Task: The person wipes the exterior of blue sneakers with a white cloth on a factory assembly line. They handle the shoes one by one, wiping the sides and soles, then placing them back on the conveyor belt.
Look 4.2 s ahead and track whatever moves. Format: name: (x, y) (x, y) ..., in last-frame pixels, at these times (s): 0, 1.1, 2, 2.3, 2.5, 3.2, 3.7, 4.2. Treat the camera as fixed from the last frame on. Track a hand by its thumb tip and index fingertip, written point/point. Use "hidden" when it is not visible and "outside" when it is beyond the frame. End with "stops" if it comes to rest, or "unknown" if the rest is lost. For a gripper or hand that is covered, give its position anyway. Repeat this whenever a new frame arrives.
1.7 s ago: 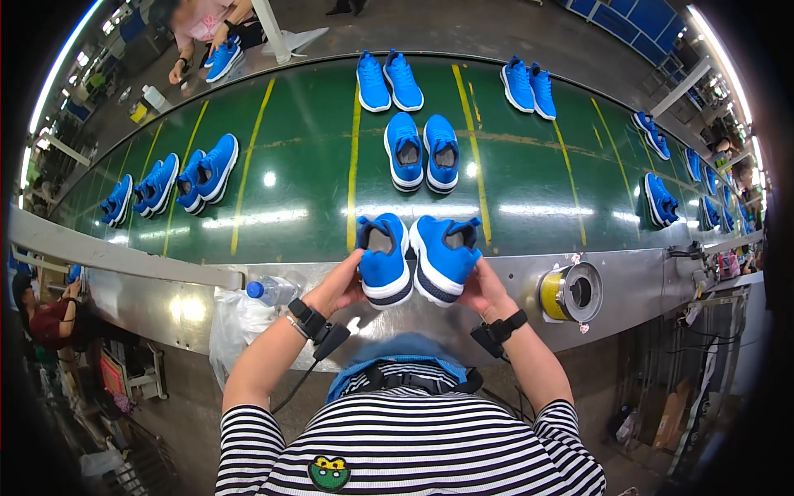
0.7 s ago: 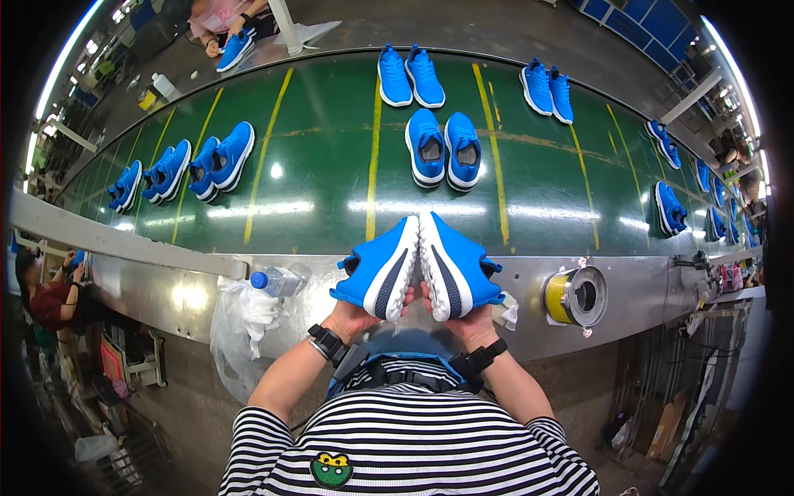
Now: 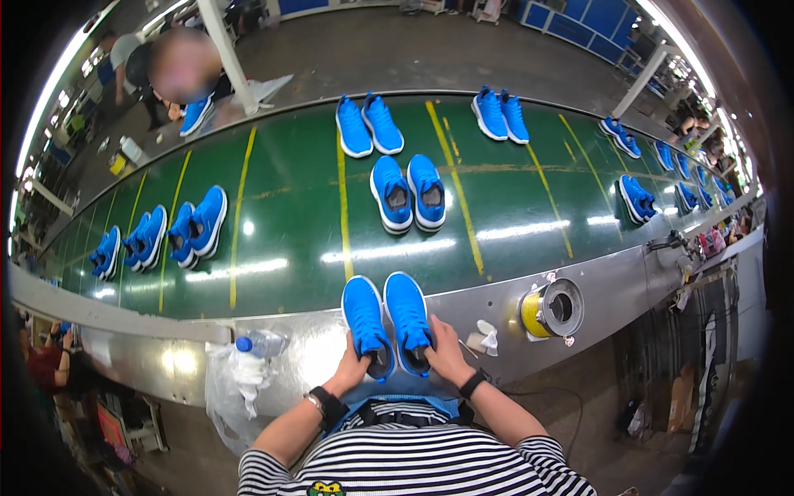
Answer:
blue sneaker with white sole (left foot): (366, 322) (507, 207) stops
blue sneaker with white sole (right foot): (407, 320) (535, 201) stops
blue sneaker with white sole (left foot): (392, 193) (386, 188) (336, 334) (333, 334) (334, 338) (338, 351) (327, 355) (320, 351)
blue sneaker with white sole (right foot): (427, 192) (425, 192) (377, 341) (377, 342) (377, 344) (401, 345) (398, 346) (378, 340)
left hand: (367, 356)/(344, 330) (418, 239)/(414, 217) (358, 399)/(370, 379) (340, 394)/(337, 373) (334, 370)/(318, 347) (327, 367)/(333, 356) (315, 370)/(322, 359) (316, 369)/(324, 360)
right hand: (428, 346)/(432, 319) (524, 252)/(522, 235) (396, 390)/(404, 362) (384, 388)/(402, 357) (379, 380)/(402, 347) (417, 369)/(412, 354) (420, 363)/(413, 350) (398, 359)/(393, 348)

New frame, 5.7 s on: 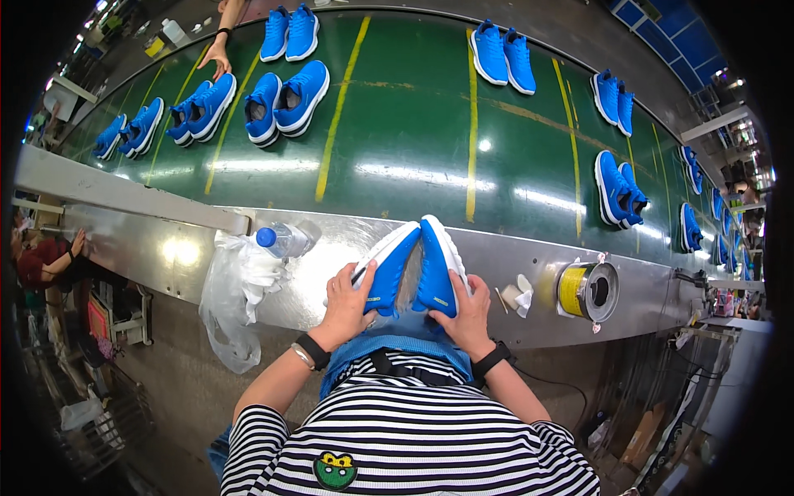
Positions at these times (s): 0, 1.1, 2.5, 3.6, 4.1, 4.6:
blue sneaker with white sole (left foot): (386, 269) (364, 273) (369, 223) (361, 247) (358, 245) (336, 244)
blue sneaker with white sole (right foot): (439, 265) (438, 280) (422, 228) (423, 255) (419, 253) (419, 260)
left hand: (371, 307)/(370, 262) (339, 255)/(351, 272) (348, 217)/(373, 215) (340, 282)/(349, 269) (336, 279)/(345, 263) (315, 275)/(313, 243)
right hand: (439, 312)/(456, 271) (467, 280)/(449, 277) (449, 230)/(423, 221) (426, 287)/(421, 273) (423, 285)/(419, 272) (421, 279)/(404, 274)

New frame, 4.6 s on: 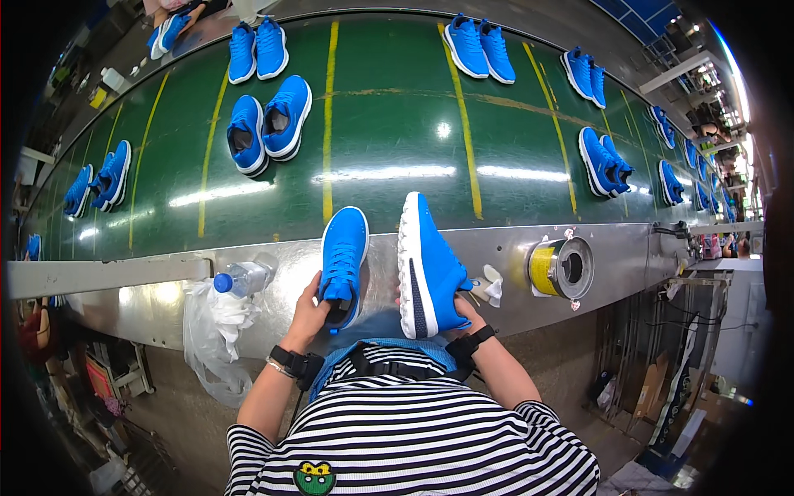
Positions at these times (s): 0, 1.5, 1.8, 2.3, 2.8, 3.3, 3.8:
blue sneaker with white sole (left foot): (342, 267) (323, 269) stops
blue sneaker with white sole (right foot): (427, 267) (393, 297) stops
small white cloth: (494, 293) (477, 292) (475, 295) (401, 302) (402, 305) (409, 293) (401, 308)
left hand: (328, 302)/(319, 270) (381, 306)/(373, 292) (385, 318)/(361, 301) (395, 326)/(374, 300) stops
right hand: (432, 285)/(415, 283) (482, 292)/(488, 293) (477, 289)/(478, 286) (400, 304)/(403, 302) (401, 307)/(406, 306) (411, 296)/(412, 293) (405, 312)/(403, 310)

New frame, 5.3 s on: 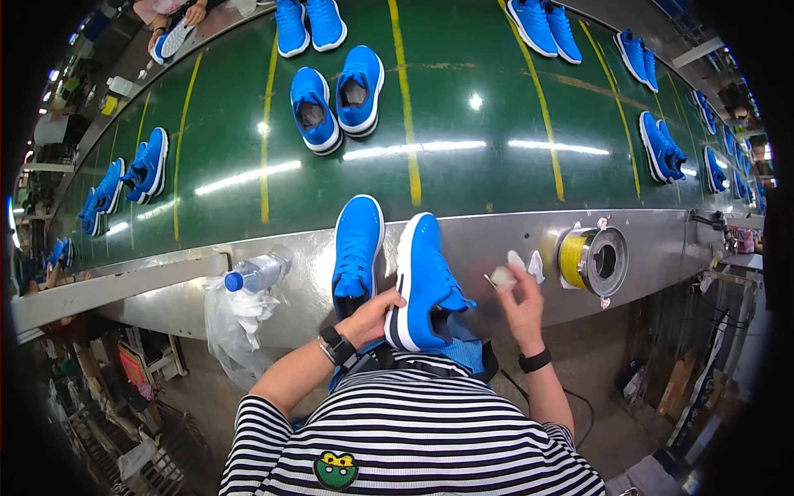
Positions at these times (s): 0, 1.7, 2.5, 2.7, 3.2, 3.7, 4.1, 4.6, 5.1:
blue sneaker with white sole (left foot): (356, 257) (495, 126) (510, 130) stops
blue sneaker with white sole (right foot): (424, 281) (534, 116) (550, 127) stops
blue sneaker with white sole (left foot): (314, 110) (320, 101) (336, 265) (333, 270) (335, 266) (323, 271) stops
blue sneaker with white sole (right foot): (360, 91) (371, 87) (383, 269) (383, 271) (381, 270) (380, 278) (373, 275) (373, 272) (380, 263)
small white cloth: (536, 265) (536, 265) (536, 265) (536, 265) (536, 265) (536, 265) (536, 265) (518, 268) (398, 230)
left hand: (404, 303)/(424, 292) (355, 159)/(352, 121) (369, 344)/(371, 321) (345, 337)/(339, 317) (337, 301)/(325, 267) (363, 311)/(360, 271) (381, 314)/(386, 283) (386, 311)/(391, 288) (396, 310)/(397, 286)
right hand: (499, 291)/(511, 265) (505, 194)/(507, 169) (388, 320)/(409, 276) (388, 319)/(410, 279) (381, 315)/(405, 275) (467, 304)/(473, 291) (496, 298)/(499, 289) (515, 275)/(520, 267) (415, 234)/(410, 226)

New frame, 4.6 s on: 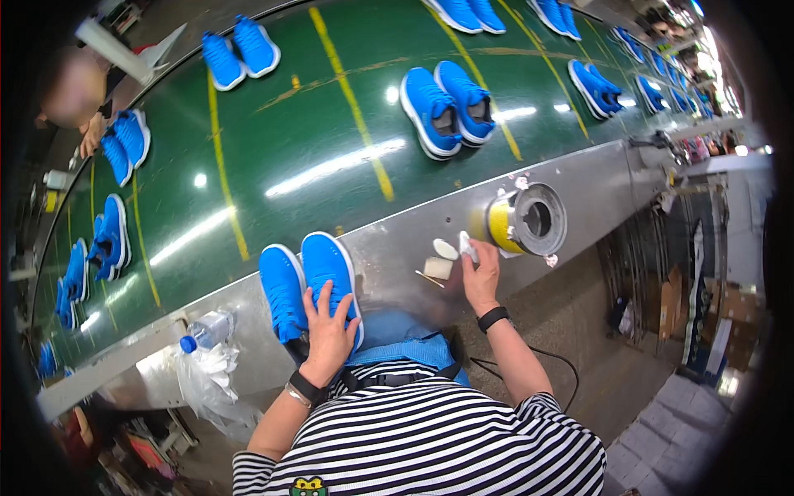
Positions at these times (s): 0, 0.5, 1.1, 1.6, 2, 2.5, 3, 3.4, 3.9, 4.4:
blue sneaker with white sole (left foot): (284, 294) (284, 294) (284, 294) (284, 294) (284, 294) (284, 294) (291, 305) (294, 306) (297, 306) (285, 314)
blue sneaker with white sole (right foot): (331, 288) (339, 277) (336, 278) (336, 278) (335, 278) (334, 290) (350, 280) (347, 279) (325, 291) (325, 291)
small white cloth: (468, 246) (344, 242) (318, 248) (314, 239) (388, 238) (431, 239) (431, 239) (431, 239) (431, 239) (441, 229)
right hand: (469, 253)/(471, 243) (360, 241)/(353, 235) (332, 243)/(325, 243) (325, 238)/(322, 237) (397, 233)/(396, 228) (388, 299)/(385, 266) (368, 295)/(357, 287) (371, 291)/(359, 285) (373, 299)/(373, 279) (452, 232)/(455, 225)

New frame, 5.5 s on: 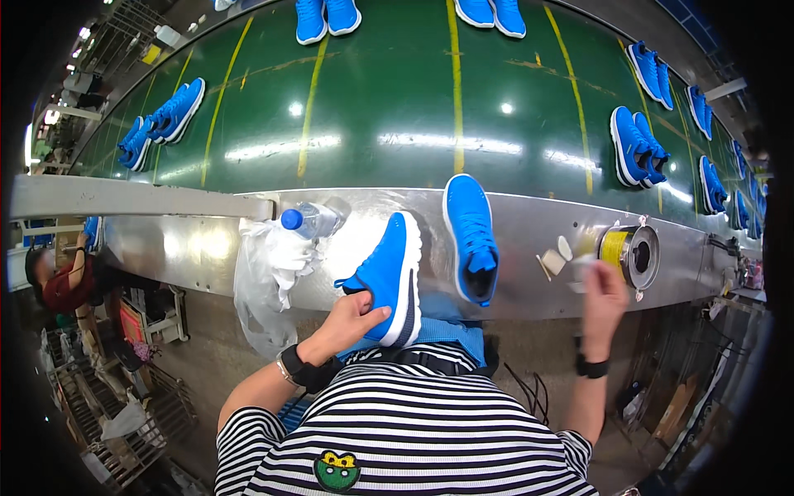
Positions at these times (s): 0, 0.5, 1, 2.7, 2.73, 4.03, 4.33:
blue sneaker with white sole (left foot): (387, 279) (384, 286) (387, 285) (388, 287) (389, 287) (404, 288) (404, 287)
small white cloth: (581, 270) (379, 294) (405, 257) (399, 281) (399, 285) (417, 300) (417, 304)
left hand: (387, 310)/(367, 319) (383, 322)/(362, 329) (383, 321)/(374, 327) (384, 325)/(369, 333) (384, 325)/(369, 334) (409, 333)/(391, 336) (409, 332)/(391, 337)
right hand: (586, 269)/(586, 264) (390, 297)/(396, 296) (416, 267)/(418, 263) (410, 295)/(406, 291) (410, 300)/(406, 297) (418, 306)/(425, 307) (418, 308)/(426, 310)

